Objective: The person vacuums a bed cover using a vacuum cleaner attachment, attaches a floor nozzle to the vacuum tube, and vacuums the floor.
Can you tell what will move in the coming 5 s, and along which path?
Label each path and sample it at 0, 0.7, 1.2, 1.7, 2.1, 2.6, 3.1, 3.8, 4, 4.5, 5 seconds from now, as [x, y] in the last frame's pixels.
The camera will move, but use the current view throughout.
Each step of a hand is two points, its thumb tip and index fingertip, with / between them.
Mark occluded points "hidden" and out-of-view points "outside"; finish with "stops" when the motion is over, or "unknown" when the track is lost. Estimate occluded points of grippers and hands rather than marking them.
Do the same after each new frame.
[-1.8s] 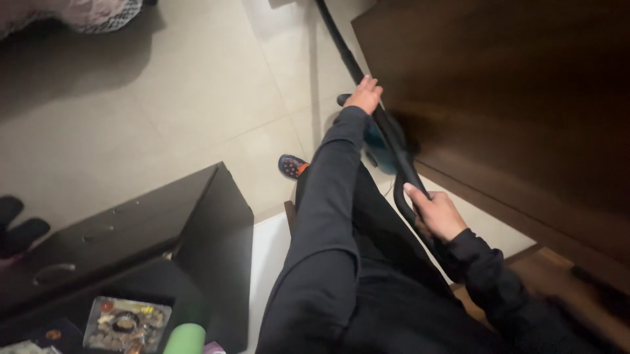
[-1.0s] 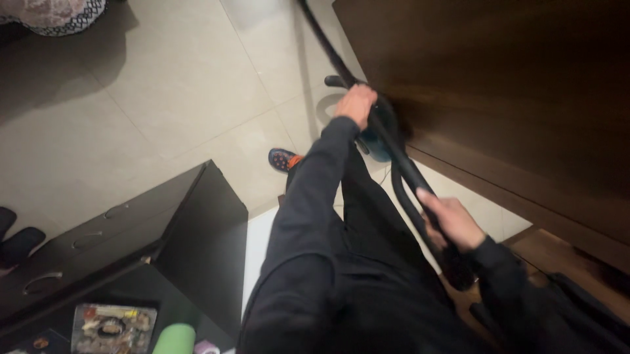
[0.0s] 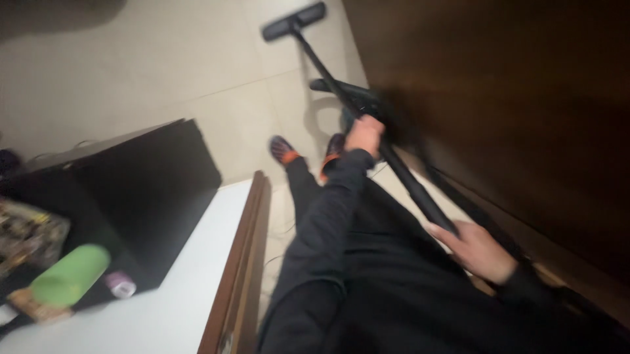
black vacuum tube with floor nozzle and hose: [354, 113] [365, 211] [351, 159] [368, 168] [388, 236] [351, 190] [310, 234] [378, 271] [377, 274] [405, 282] [401, 275]
left hand: [373, 139]/[381, 129] [377, 229]/[384, 219] [356, 181]/[368, 164] [369, 190]/[378, 178] [403, 264]/[406, 258] [368, 212]/[370, 209] [343, 256]/[339, 242] [403, 285]/[402, 281] [404, 292]/[399, 287] [411, 314]/[417, 308] [402, 288]/[406, 283]
right hand: [430, 226]/[449, 251] [437, 344]/[428, 336] [382, 268]/[390, 294] [396, 278]/[406, 295] outside [399, 315]/[412, 326] [399, 331]/[414, 341] outside outside outside outside

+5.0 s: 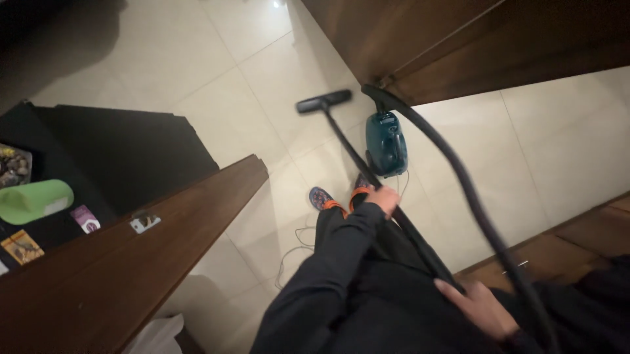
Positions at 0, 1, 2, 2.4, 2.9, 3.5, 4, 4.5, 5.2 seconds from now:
black vacuum tube with floor nozzle and hose: [374, 182] [217, 80] outside outside outside outside outside outside outside
left hand: [392, 211]/[395, 204] [275, 106]/[263, 102] [161, 23]/[160, 18] [150, 10]/[150, 9] [118, 2]/[121, 6] outside outside outside outside
right hand: [443, 283]/[463, 303] [266, 137]/[294, 143] outside outside outside outside outside outside outside

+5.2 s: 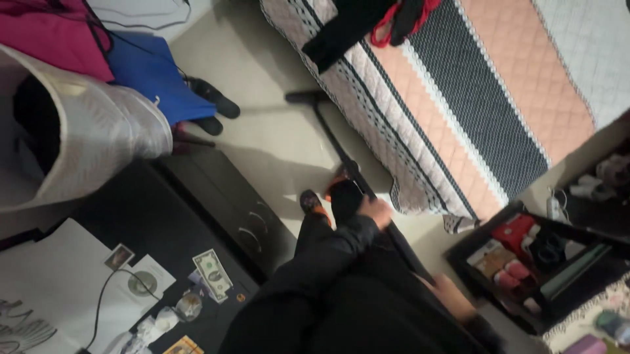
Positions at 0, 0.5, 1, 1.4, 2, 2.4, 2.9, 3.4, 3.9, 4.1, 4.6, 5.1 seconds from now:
black vacuum tube with floor nozzle and hose: [366, 192] [366, 152] [297, 65] [294, 124] [315, 142] [313, 131] [333, 158] [345, 209] [322, 221] [310, 211] [326, 227] [400, 273]
left hand: [386, 216]/[383, 216] [388, 189]/[390, 176] [321, 96]/[322, 100] [311, 151]/[311, 144] [343, 171]/[342, 161] [338, 146]/[339, 146] [358, 178]/[359, 174] [372, 234]/[373, 223] [353, 238]/[352, 233] [347, 230]/[338, 226] [358, 253]/[355, 248] [423, 304]/[420, 294]
right hand: [417, 279]/[418, 285] [435, 241]/[436, 251] [327, 123]/[349, 149] [341, 204]/[350, 212] [370, 202]/[390, 212] [371, 187]/[395, 200] [399, 225]/[412, 224] [417, 287]/[432, 295] [394, 290]/[408, 289] [375, 284]/[391, 282] [393, 311]/[401, 312] outside

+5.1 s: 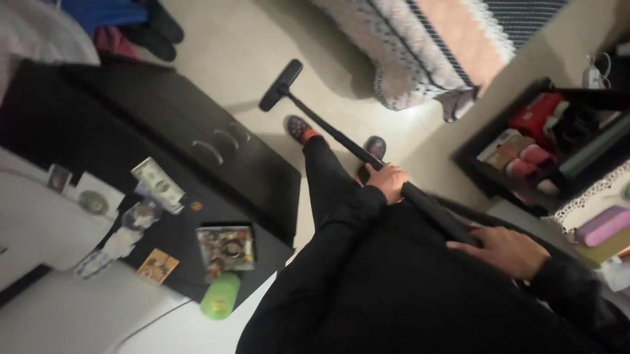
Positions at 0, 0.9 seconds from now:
black vacuum tube with floor nozzle and hose: [372, 161] [423, 210]
left hand: [403, 192]/[399, 183] [426, 247]/[434, 242]
right hand: [457, 248]/[462, 238] [469, 318]/[469, 332]

